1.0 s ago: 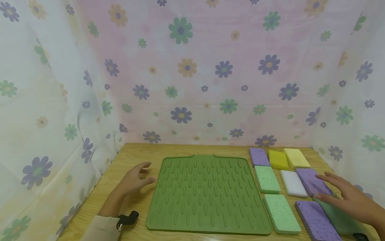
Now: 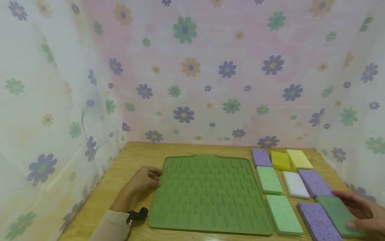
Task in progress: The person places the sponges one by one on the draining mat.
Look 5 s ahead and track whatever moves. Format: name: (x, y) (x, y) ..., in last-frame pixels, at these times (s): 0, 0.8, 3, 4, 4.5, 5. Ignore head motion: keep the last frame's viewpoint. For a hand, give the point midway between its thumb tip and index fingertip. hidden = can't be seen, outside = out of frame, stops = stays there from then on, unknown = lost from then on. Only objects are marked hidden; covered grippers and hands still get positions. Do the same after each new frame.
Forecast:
dark green sponge: (339, 216) (337, 215) hidden (291, 180) (269, 174) (254, 171)

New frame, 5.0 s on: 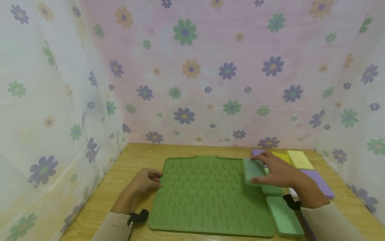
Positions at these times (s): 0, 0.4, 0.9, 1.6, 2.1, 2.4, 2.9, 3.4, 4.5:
dark green sponge: (254, 172) (243, 169) (228, 168) (211, 168) (200, 167) (193, 166) (181, 167) (176, 167) (172, 167)
right hand: (255, 169) (244, 167) (228, 166) (212, 167) (201, 166) (194, 166) (183, 166) (179, 167) (177, 168)

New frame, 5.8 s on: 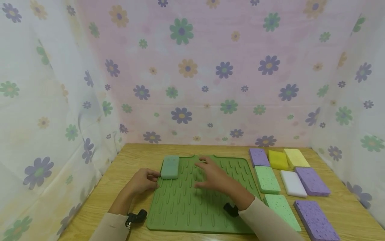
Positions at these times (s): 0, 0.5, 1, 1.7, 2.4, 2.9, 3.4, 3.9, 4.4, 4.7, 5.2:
purple speckled sponge: (316, 220) (316, 220) (316, 220) (316, 220) (316, 220) (317, 219) (317, 218) (318, 214) (316, 215) stops
right hand: (197, 175) (215, 180) (240, 183) (278, 191) unknown

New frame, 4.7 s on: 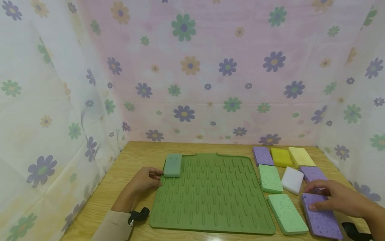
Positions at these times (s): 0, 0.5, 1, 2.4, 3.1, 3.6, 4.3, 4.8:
purple speckled sponge: (322, 216) (321, 214) (311, 204) (258, 177) (233, 170) (218, 162) (202, 161) (195, 162)
right hand: (313, 199) (314, 195) (304, 186) (256, 163) (234, 156) (224, 150) (211, 150) (205, 152)

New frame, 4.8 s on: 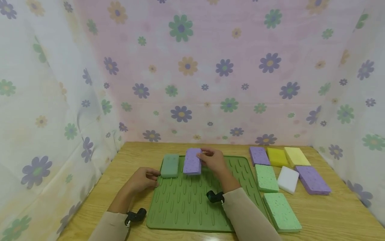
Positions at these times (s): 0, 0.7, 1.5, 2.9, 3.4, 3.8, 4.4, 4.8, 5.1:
right hand: (202, 152) (198, 159) (197, 161) (199, 165) (212, 172) (227, 176) (260, 184) (275, 193) (281, 200)

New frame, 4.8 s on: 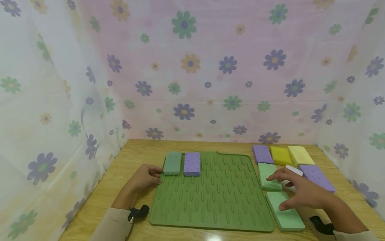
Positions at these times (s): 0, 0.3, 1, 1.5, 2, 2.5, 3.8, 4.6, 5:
light green speckled sponge: (285, 211) (285, 211) (285, 211) (284, 210) (286, 210) (283, 209) (258, 185) (242, 175) (234, 170)
right hand: (278, 192) (285, 199) (283, 203) (281, 203) (283, 203) (283, 200) (265, 175) (248, 166) (241, 160)

